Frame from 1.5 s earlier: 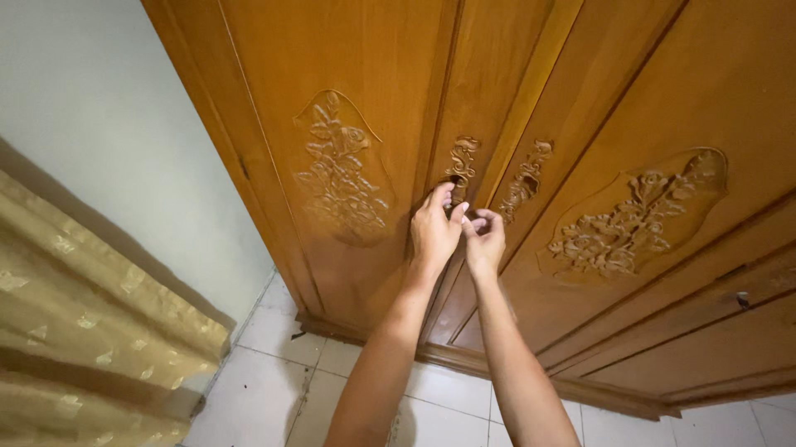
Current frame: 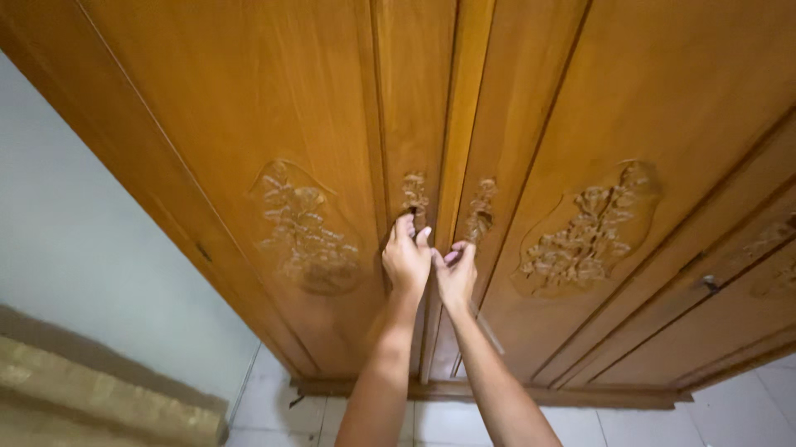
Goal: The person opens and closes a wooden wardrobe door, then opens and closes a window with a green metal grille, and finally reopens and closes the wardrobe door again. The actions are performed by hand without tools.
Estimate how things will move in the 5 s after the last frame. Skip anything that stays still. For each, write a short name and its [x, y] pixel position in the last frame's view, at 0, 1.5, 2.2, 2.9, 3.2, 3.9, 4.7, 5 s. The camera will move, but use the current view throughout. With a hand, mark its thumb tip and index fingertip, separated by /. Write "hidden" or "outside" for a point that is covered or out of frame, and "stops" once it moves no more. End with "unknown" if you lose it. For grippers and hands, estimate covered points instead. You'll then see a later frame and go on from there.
carved wooden wardrobe door: [591, 168] [615, 136] [583, 181] [591, 222] [575, 236] [594, 291] [678, 371] [711, 392]
left hand: [425, 227]/[411, 216] [452, 274]/[432, 227] [461, 284]/[450, 232] [470, 306]/[455, 253] [469, 301]/[463, 267] [503, 359]/[495, 344] outside outside
right hand: [433, 250]/[456, 245] [449, 237]/[481, 219] [460, 238]/[481, 221] [470, 259]/[491, 243] [467, 274]/[498, 261] [506, 338]/[543, 325] outside/[665, 436] outside

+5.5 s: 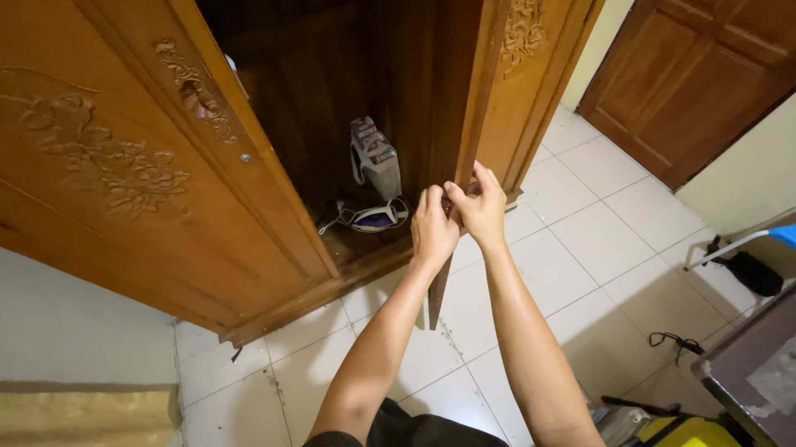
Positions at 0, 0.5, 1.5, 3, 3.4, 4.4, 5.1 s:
carved wooden wardrobe door: [463, 124] [469, 121] [488, 105] [547, 87] [565, 81] [588, 71] [598, 60]
left hand: [459, 203]/[445, 195] [467, 203]/[455, 190] [486, 200]/[472, 177] [568, 182]/[552, 160] [583, 178]/[571, 153] [612, 161]/[605, 127] [629, 146]/[601, 108]
right hand: [448, 185]/[465, 158] [461, 183]/[476, 157] [482, 188]/[494, 158] [559, 165]/[563, 151] [574, 158]/[578, 144] [603, 141]/[602, 130] [630, 118]/[626, 113]

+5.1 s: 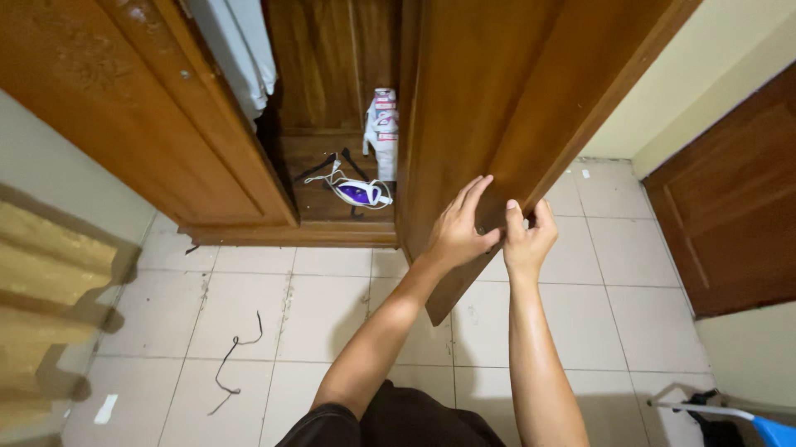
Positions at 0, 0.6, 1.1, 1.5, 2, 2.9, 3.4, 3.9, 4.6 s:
carved wooden wardrobe door: [504, 118] [523, 91] [532, 101] [535, 87] [539, 88] [544, 82] [545, 73] [547, 69] [539, 72]
left hand: [500, 232]/[487, 175] [538, 211]/[522, 166] [542, 206]/[550, 158] [548, 200]/[559, 151] [557, 197]/[566, 148] [575, 184]/[582, 136] [586, 177]/[591, 129] [593, 167]/[593, 120] [593, 162]/[593, 112]
right hand: [513, 201]/[517, 194] [554, 188]/[571, 181] [586, 176]/[603, 169] [597, 167]/[613, 161] [605, 160]/[619, 154] [622, 139]/[632, 132] [631, 125]/[635, 121] [638, 110]/[636, 106] [638, 99]/[633, 96]

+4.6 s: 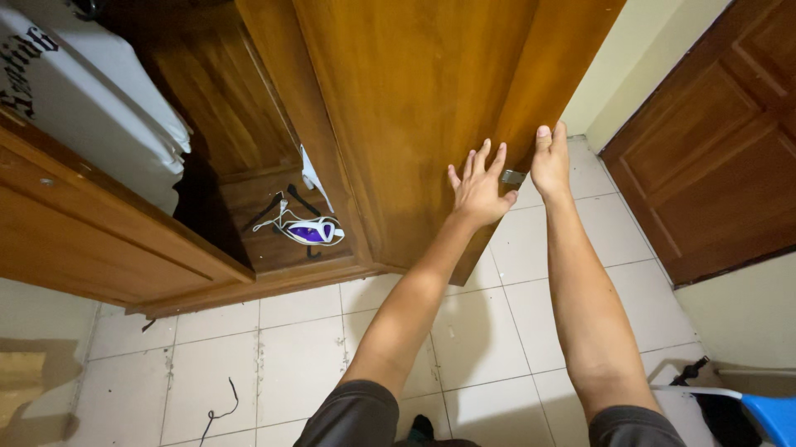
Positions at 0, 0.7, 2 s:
carved wooden wardrobe door: [435, 109] [439, 110] [419, 143]
left hand: [513, 199]/[502, 145] [506, 207]/[495, 149] [489, 268]/[473, 205]
right hand: [544, 125]/[541, 119] [542, 134]/[539, 130] [519, 211]/[524, 197]

